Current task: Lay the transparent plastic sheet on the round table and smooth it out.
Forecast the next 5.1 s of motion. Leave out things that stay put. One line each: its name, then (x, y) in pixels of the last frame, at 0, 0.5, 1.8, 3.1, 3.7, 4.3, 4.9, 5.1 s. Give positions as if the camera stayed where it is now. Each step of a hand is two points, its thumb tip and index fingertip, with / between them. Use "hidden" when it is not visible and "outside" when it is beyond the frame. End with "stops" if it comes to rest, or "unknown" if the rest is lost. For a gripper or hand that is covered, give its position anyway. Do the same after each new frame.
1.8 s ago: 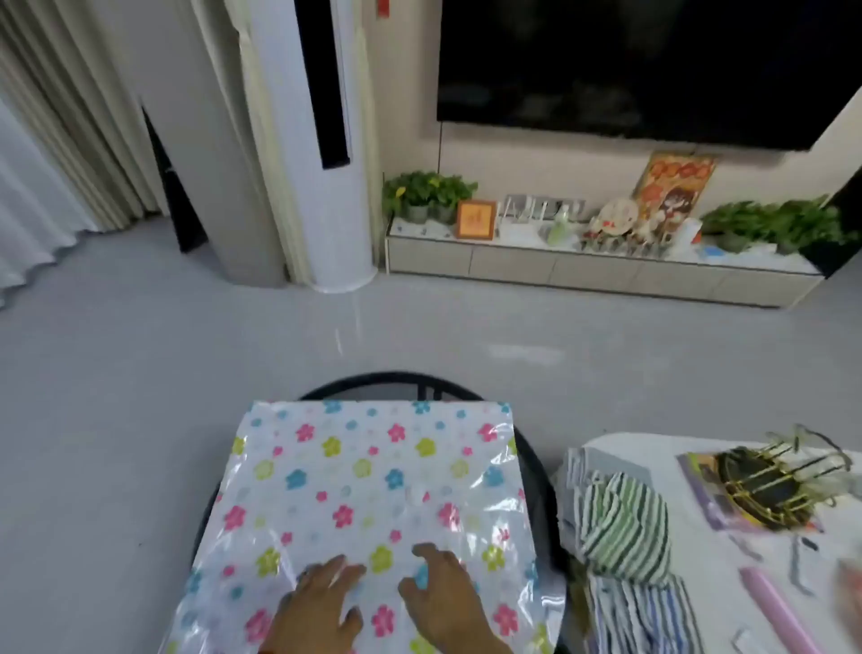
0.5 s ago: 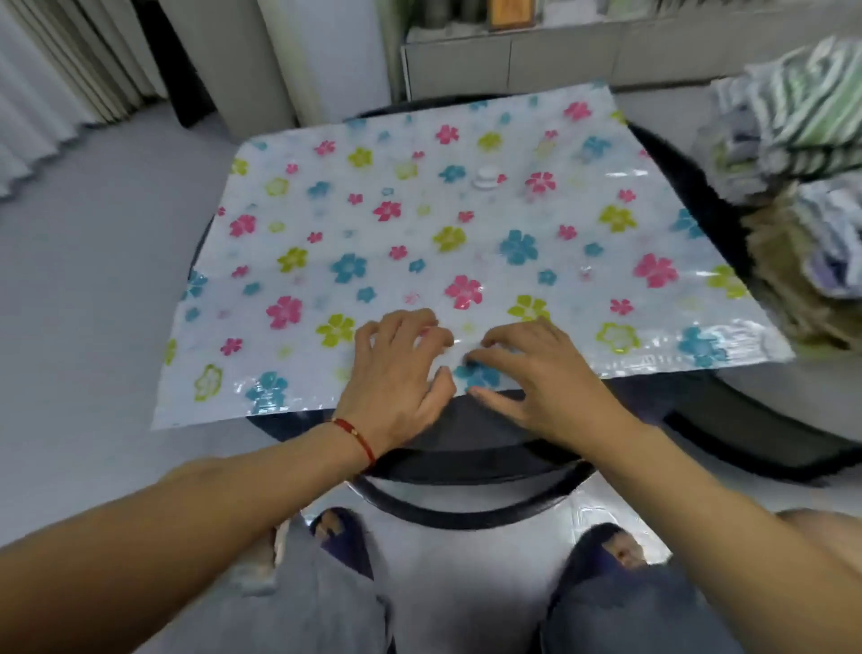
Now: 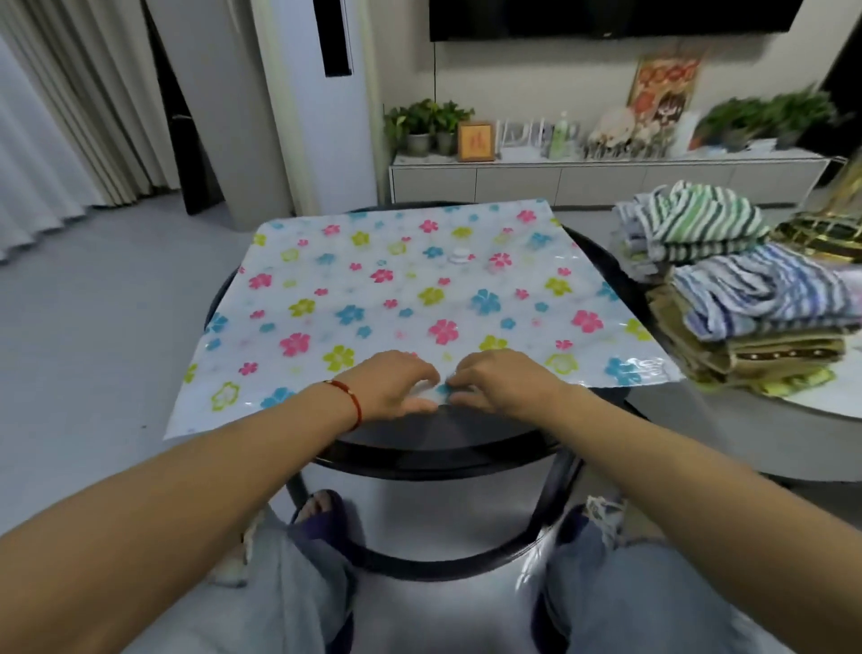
floral plastic storage bag: (411, 297) (417, 286) (401, 279) (399, 273) (404, 282) (408, 283) (400, 288) (396, 290)
left hand: (438, 404)/(437, 381) (442, 381)/(441, 365) (439, 345)/(450, 347) (438, 299)/(439, 302) (416, 311)/(452, 300) (473, 330)/(502, 309) (476, 323)/(479, 312) (498, 336)/(520, 311)
right hand: (445, 399)/(449, 390) (450, 379)/(449, 367) (449, 341)/(448, 368) (479, 358)/(460, 329) (472, 373)/(464, 377) (504, 352)/(488, 351) (547, 349)/(523, 341) (529, 355)/(514, 353)

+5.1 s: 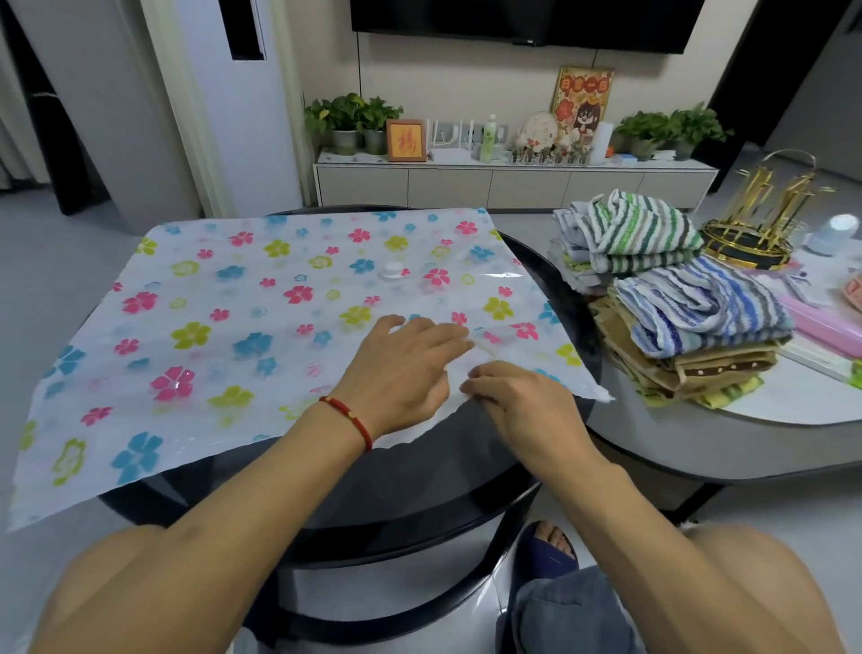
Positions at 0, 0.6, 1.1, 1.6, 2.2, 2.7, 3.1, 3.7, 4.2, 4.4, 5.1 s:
floral plastic storage bag: (317, 321) (313, 323) (311, 340) (329, 336) (327, 327) (333, 340) (313, 339) (310, 343) (323, 346) (318, 348) (347, 340)
left hand: (443, 371)/(467, 339) (424, 345)/(428, 302) (413, 394)/(433, 346) (313, 411)/(315, 378) (282, 408)/(270, 418) (254, 343)/(251, 368) (220, 417)/(196, 430) (201, 423)/(195, 426) (139, 373)/(141, 405) (117, 363)/(129, 393) (254, 376)/(277, 329)
right hand: (479, 391)/(462, 389) (522, 379)/(537, 345) (455, 404)/(448, 358) (346, 477)/(328, 422) (385, 438)/(357, 418) (306, 477)/(297, 479) (271, 447)/(248, 442) (209, 447)/(205, 459) (180, 487)/(173, 467) (169, 510)/(148, 523) (356, 422)/(387, 378)

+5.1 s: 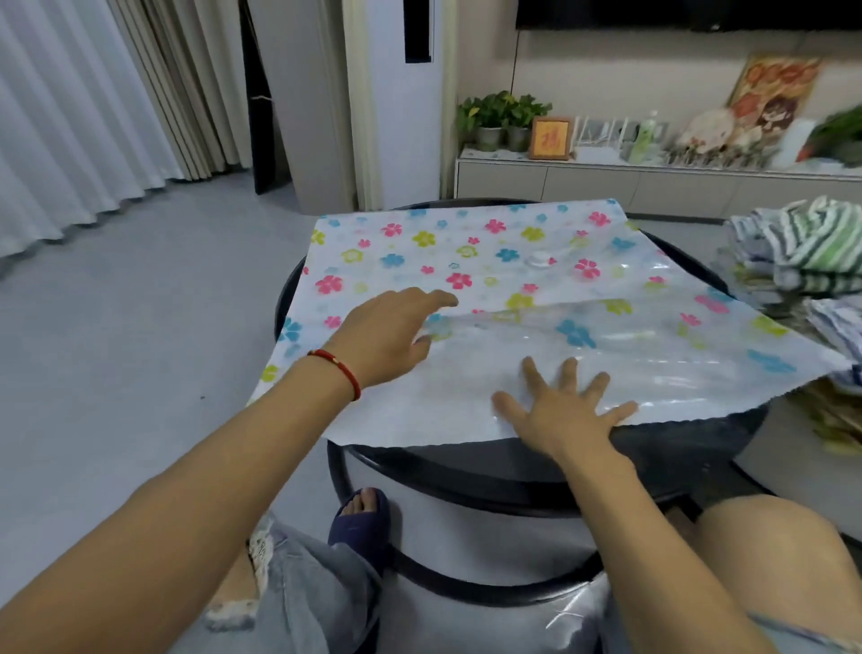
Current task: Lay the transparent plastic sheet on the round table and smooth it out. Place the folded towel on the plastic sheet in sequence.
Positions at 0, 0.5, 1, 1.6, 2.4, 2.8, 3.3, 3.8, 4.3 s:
floral plastic storage bag: (505, 317) (484, 318) (483, 338) (496, 303) (482, 308) (493, 304) (505, 292) (505, 290) (495, 298)
green and white striped towel: (822, 243) (822, 243) (822, 243) (829, 245) (765, 284) (582, 282) (563, 264) (543, 247) (547, 247)
left hand: (428, 333)/(451, 296) (492, 267)/(533, 262) (581, 297)/(580, 233) (613, 252)/(611, 180) (570, 234)/(608, 156) (549, 208)/(606, 127) (562, 229)/(618, 143) (565, 234)/(620, 144) (609, 244)/(632, 161)
right hand: (499, 392)/(529, 360) (552, 390)/(545, 363) (629, 389)/(612, 365) outside (857, 181)/(821, 197) (595, 282)/(586, 283) (569, 276)/(576, 258) (551, 282)/(548, 255) outside/(860, 296)

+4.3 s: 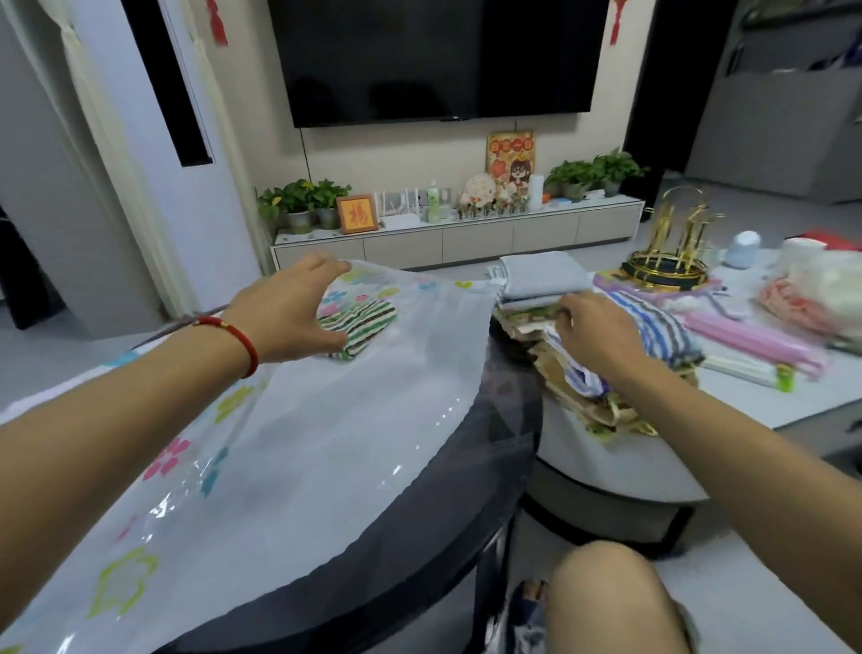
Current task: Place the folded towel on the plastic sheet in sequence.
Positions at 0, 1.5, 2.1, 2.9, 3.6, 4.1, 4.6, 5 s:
floral plastic storage bag: (249, 425) (241, 419) (238, 421) (233, 417) (279, 424) (243, 443) (263, 420) (274, 402)
blue and white striped towel: (640, 334) (271, 408) (222, 397) hidden hidden (252, 372) stops
pale yellow lettered towel: (608, 391) (608, 391) (608, 391) (608, 391) (614, 343) (507, 428) (218, 418) (115, 506)
left hand: (351, 338)/(350, 259) (280, 301)/(298, 240) (265, 355)/(298, 265) (336, 344)/(345, 257) (380, 348)/(392, 296) (349, 495)/(332, 420) (248, 419)/(230, 284) (227, 411)/(217, 269)
right hand: (568, 314)/(563, 320) (276, 419)/(289, 396) (244, 415)/(226, 399) (529, 343)/(531, 342) (632, 334)/(616, 309) (503, 368)/(481, 369) (245, 369)/(237, 352) (187, 527)/(187, 490)

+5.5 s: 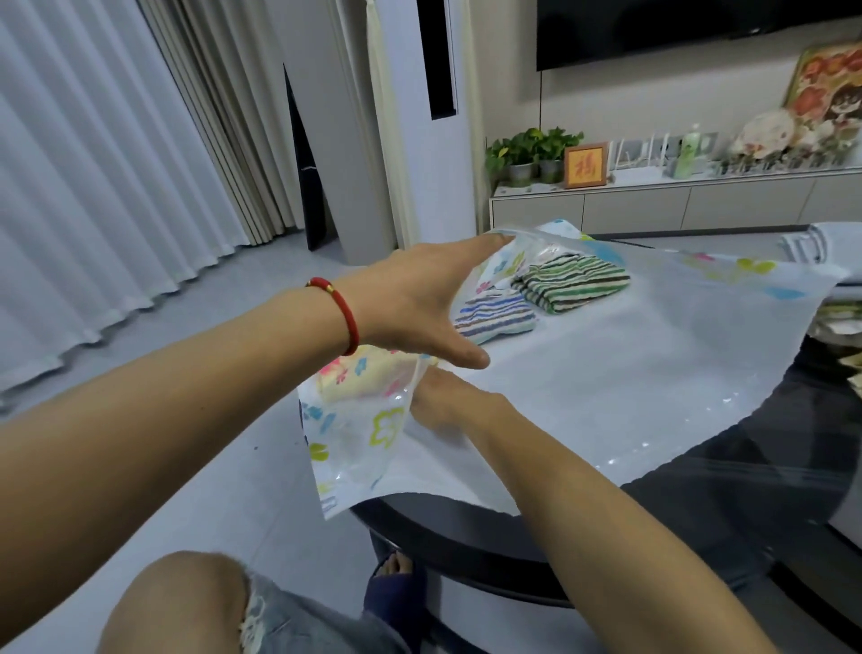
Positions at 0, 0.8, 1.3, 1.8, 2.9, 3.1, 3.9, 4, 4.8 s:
floral plastic storage bag: (532, 357) (475, 391) (509, 380) (482, 374) (522, 296) (519, 312) (488, 369) (490, 370) (509, 370)
pale yellow lettered towel: (370, 375) (394, 350) stops
mustard towel with brown dotted trim: outside outside outside outside (589, 253) (585, 272) (664, 327) stops
left hand: (487, 357)/(507, 230) (625, 374)/(663, 305) (642, 354)/(673, 276) (648, 253)/(644, 192) (650, 128)/(655, 135) (648, 135)/(642, 148) (691, 224)/(673, 217) (696, 239)/(677, 230) (655, 340)/(676, 283)
right hand: (413, 394)/(394, 377) outside/(860, 396) outside outside (592, 259)/(607, 229) (612, 266)/(614, 250) (654, 353)/(658, 352) (742, 373)/(742, 380) outside

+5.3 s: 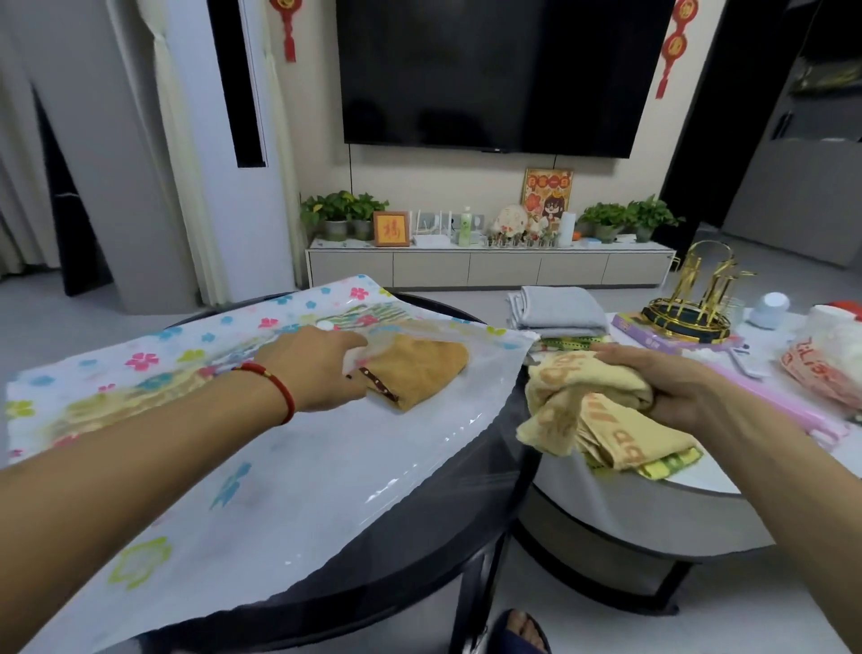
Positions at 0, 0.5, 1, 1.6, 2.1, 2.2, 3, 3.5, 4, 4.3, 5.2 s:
floral plastic storage bag: (256, 432) (272, 403) (270, 415) (260, 425) (304, 412) (301, 411) (256, 417) (261, 412) (277, 416) (284, 414) (324, 392)
pale yellow lettered towel: (582, 394) (312, 357) (303, 413) (308, 398) stops
pale yellow lettered towel: (640, 438) (640, 438) (640, 438) (640, 438) (598, 411) (598, 410) (272, 419) (194, 482) (220, 465) (219, 464) hidden
left hand: (363, 378)/(368, 336) (336, 252)/(316, 286) (349, 299)/(336, 293) (417, 395)/(414, 361) (434, 392)/(435, 368) (431, 390)/(424, 371) (296, 295)/(302, 298) (292, 307)/(304, 308) (303, 381)/(308, 316) (274, 395)/(297, 318) (430, 377)/(440, 348)
right hand: (595, 357)/(583, 349) (340, 378)/(334, 356) (317, 423)/(333, 391) (594, 416)/(593, 413) (610, 419)/(635, 394) (619, 416)/(618, 389) (322, 382)/(309, 358) (214, 484)/(210, 465) (266, 459)/(252, 442) (295, 466)/(290, 431) (643, 423)/(612, 414)

